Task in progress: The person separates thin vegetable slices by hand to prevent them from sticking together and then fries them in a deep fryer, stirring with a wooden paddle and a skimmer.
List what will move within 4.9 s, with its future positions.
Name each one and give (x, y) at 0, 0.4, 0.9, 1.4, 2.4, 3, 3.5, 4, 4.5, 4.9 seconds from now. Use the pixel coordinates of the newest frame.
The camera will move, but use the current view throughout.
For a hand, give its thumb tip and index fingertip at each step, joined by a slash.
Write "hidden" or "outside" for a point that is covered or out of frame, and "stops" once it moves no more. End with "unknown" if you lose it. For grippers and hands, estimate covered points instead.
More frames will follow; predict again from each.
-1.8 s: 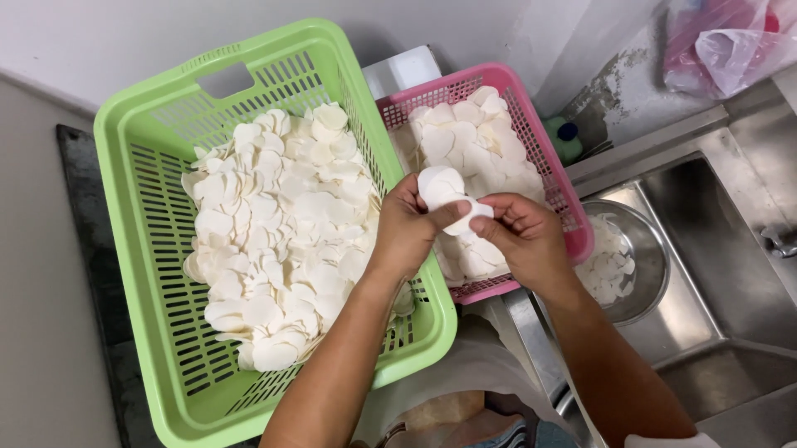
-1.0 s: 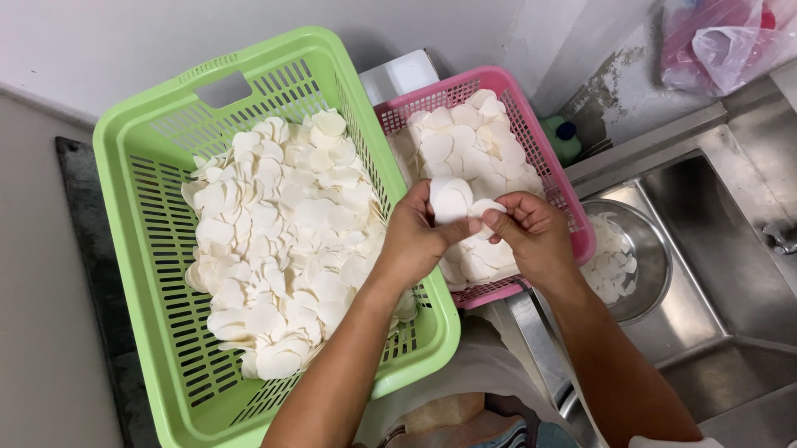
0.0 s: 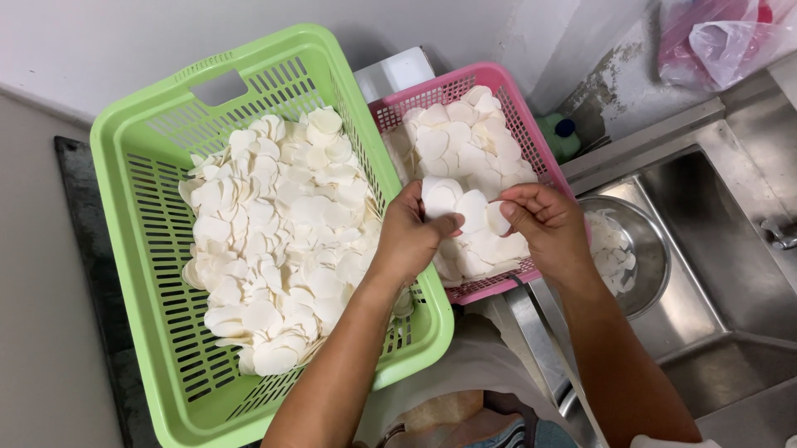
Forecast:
small stack of white vegetable slices: hidden hidden hidden hidden hidden hidden hidden hidden (324, 256) (419, 250)
left hand: (462, 218)/(453, 194) (460, 214)/(451, 191) (457, 204)/(460, 193) (482, 229)/(465, 205) (464, 248)/(483, 192) (297, 251)/(307, 230) (326, 278)/(313, 253) (335, 286)/(333, 261) (327, 264)/(314, 256) (426, 258)/(425, 236)
right hand: (502, 204)/(503, 192) (534, 188)/(528, 200) (504, 212)/(506, 204) (492, 231)/(493, 208) (537, 212)/(544, 193) (508, 244)/(512, 232) (493, 242)/(499, 226) (491, 241)/(497, 226) (479, 235)/(478, 219) (430, 233)/(425, 218)

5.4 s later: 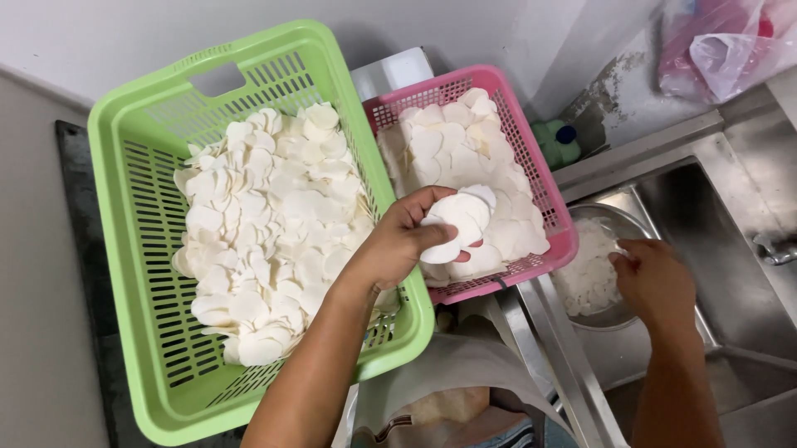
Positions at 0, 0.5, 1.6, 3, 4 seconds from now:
small stack of white vegetable slices: (456, 221) (481, 195) (434, 189) (409, 197) (425, 191)
left hand: (459, 233)/(467, 205) (492, 198)/(481, 172) (453, 197)/(431, 176) (421, 198)/(399, 189) (438, 195)/(423, 182)
right hand: (619, 253)/(622, 246) (504, 217)/(515, 199) (494, 197)/(501, 164) (453, 208)/(438, 211) (491, 175)/(494, 203)

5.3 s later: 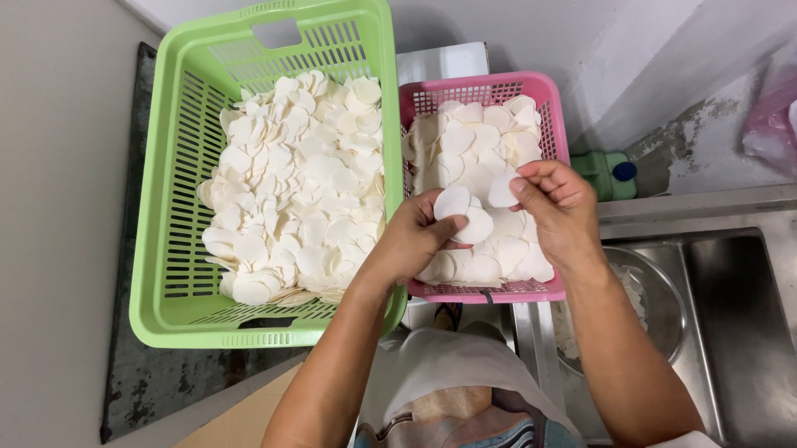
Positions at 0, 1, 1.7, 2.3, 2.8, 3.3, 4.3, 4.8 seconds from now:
single white vegetable slice: hidden hidden (549, 201) (524, 219) (501, 222) (683, 290) hidden hidden
left hand: (466, 216)/(469, 204) (456, 221)/(471, 214) (391, 260)/(400, 250) outside outside outside/(309, 446) unknown
right hand: (515, 183)/(521, 172) (510, 192)/(540, 155) (556, 189)/(567, 175) (506, 224)/(521, 208) (497, 223)/(498, 215) (707, 290)/(714, 287) outside/(182, 444) outside

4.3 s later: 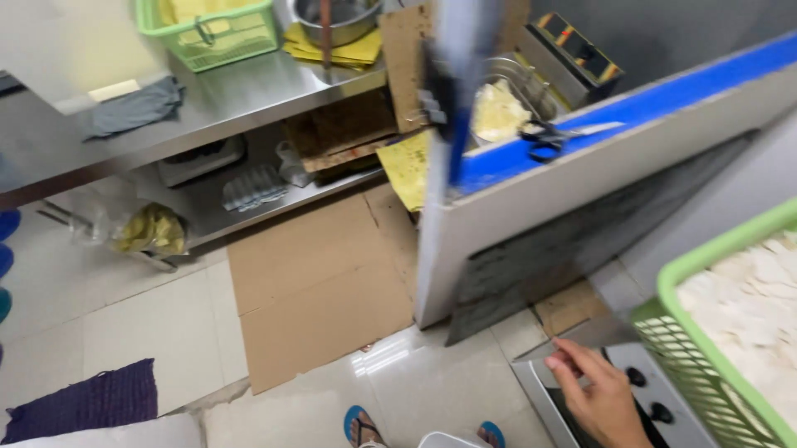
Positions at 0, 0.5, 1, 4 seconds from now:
right hand: (555, 362)/(555, 344) (360, 293)/(363, 279) (359, 267)/(367, 262) unknown

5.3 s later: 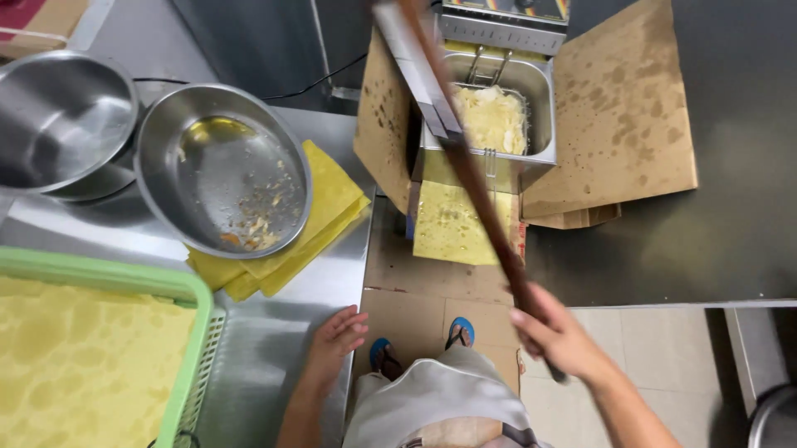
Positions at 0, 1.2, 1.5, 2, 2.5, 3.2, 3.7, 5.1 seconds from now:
mesh skimmer with wooden paddle handle: (463, 168) (635, 161) (607, 163) (596, 158) (598, 151) (593, 148) (612, 138) (660, 173)
left hand: (361, 325)/(359, 308) (496, 218)/(474, 202) (492, 206)/(482, 202) (475, 214)/(484, 212) (483, 209)/(486, 212) (483, 212)/(487, 215) stops
right hand: (508, 314)/(502, 286) (725, 254)/(710, 213) (684, 264)/(680, 227) (673, 262)/(670, 230) (674, 256)/(663, 216) (654, 244)/(644, 211) (669, 239)/(661, 206) (788, 297)/(777, 252)

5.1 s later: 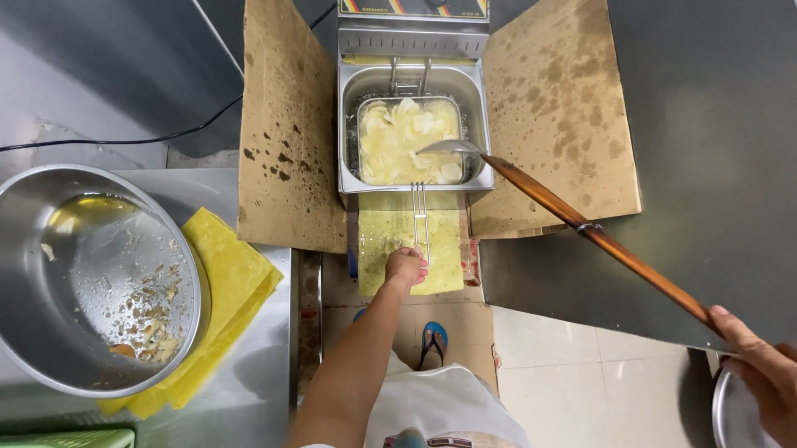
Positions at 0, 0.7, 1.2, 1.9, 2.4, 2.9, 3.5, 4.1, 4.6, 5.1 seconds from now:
mesh skimmer with wooden paddle handle: (584, 227) (568, 216) (562, 212) (506, 230) (510, 221) (477, 256) (485, 151) (485, 127) (533, 177) (512, 190)
right hand: (726, 359)/(713, 310) (712, 335)/(696, 288) (688, 327)/(679, 282) (616, 331)/(608, 286) (610, 334)/(605, 285) (532, 341)/(535, 321) (556, 226)/(546, 186) (576, 199)/(553, 154) (625, 256)/(612, 208) (638, 262)/(588, 217)

